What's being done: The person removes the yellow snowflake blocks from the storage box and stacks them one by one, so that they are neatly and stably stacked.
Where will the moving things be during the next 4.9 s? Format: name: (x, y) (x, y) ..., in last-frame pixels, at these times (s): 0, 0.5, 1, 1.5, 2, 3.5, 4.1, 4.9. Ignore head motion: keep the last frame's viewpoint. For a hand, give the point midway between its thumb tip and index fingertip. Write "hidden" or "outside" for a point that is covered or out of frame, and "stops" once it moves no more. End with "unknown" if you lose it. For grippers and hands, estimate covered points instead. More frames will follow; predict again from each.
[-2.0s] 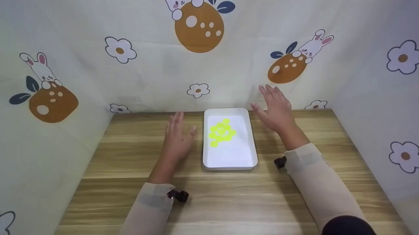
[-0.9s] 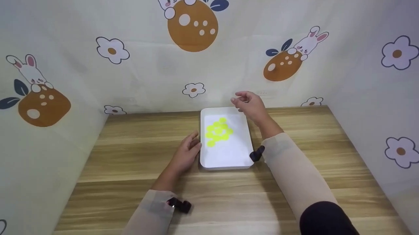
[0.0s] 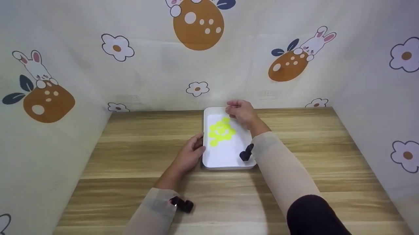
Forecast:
yellow snowflake block: (226, 120) (226, 120) (226, 120) (226, 120) (226, 120) (225, 118) (239, 102) (263, 111)
right hand: (224, 109) (223, 116) (224, 120) (225, 120) (224, 121) (223, 116) (238, 99) (264, 109)

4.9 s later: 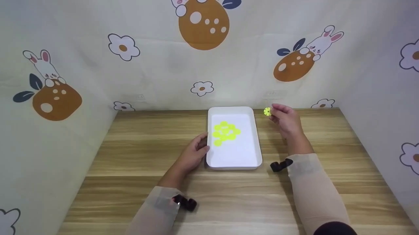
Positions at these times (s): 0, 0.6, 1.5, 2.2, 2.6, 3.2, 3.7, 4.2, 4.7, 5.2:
yellow snowflake block: (268, 112) (269, 120) (269, 122) hidden hidden hidden hidden hidden (270, 123) (270, 123)
right hand: (268, 109) (272, 119) (272, 121) (264, 115) (250, 113) (233, 114) (231, 120) (233, 128) (235, 133) (235, 134)

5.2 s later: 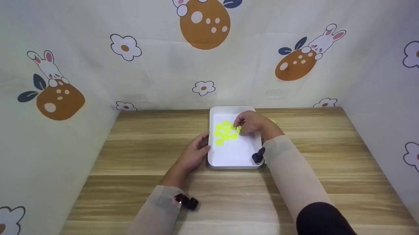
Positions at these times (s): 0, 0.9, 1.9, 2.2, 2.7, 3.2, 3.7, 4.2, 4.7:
yellow snowflake block: (238, 129) (235, 116) (264, 111) (269, 114) (273, 119) (271, 122) stops
right hand: (237, 133) (232, 116) (263, 109) (269, 112) (274, 119) (273, 122) (273, 122) (275, 120) (263, 113)

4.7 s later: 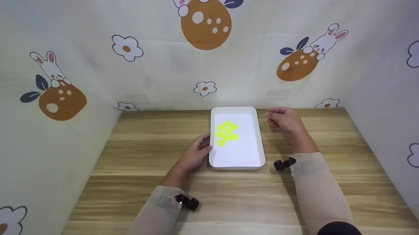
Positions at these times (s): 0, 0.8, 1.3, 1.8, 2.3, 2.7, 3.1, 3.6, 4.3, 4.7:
yellow snowflake block: (235, 127) (235, 127) (235, 127) (235, 127) (235, 127) (234, 126) (234, 125) (234, 122) (250, 113) (263, 115)
right hand: (264, 114) (236, 113) (229, 118) (230, 121) (232, 126) (232, 128) (232, 126) (233, 119) (250, 110) (263, 112)

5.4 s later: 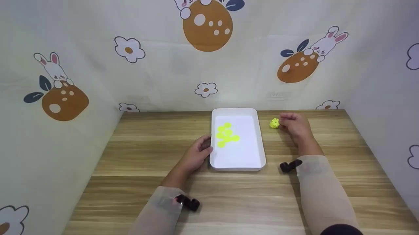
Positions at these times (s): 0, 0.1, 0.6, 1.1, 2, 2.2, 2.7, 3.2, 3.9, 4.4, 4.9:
right hand: (277, 120) (277, 121) (277, 123) (277, 123) (249, 112) (240, 112) (230, 120) (231, 129) (234, 138) (234, 137) (232, 129)

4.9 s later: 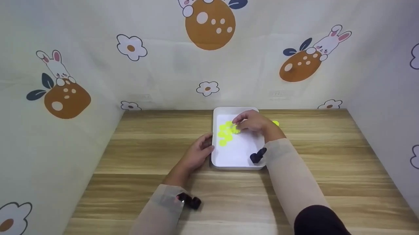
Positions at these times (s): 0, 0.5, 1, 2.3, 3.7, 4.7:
yellow snowflake block: (236, 129) (239, 116) (255, 112) (276, 121) stops
right hand: (233, 128) (238, 114) (255, 110) (278, 118) (265, 111) (230, 107)

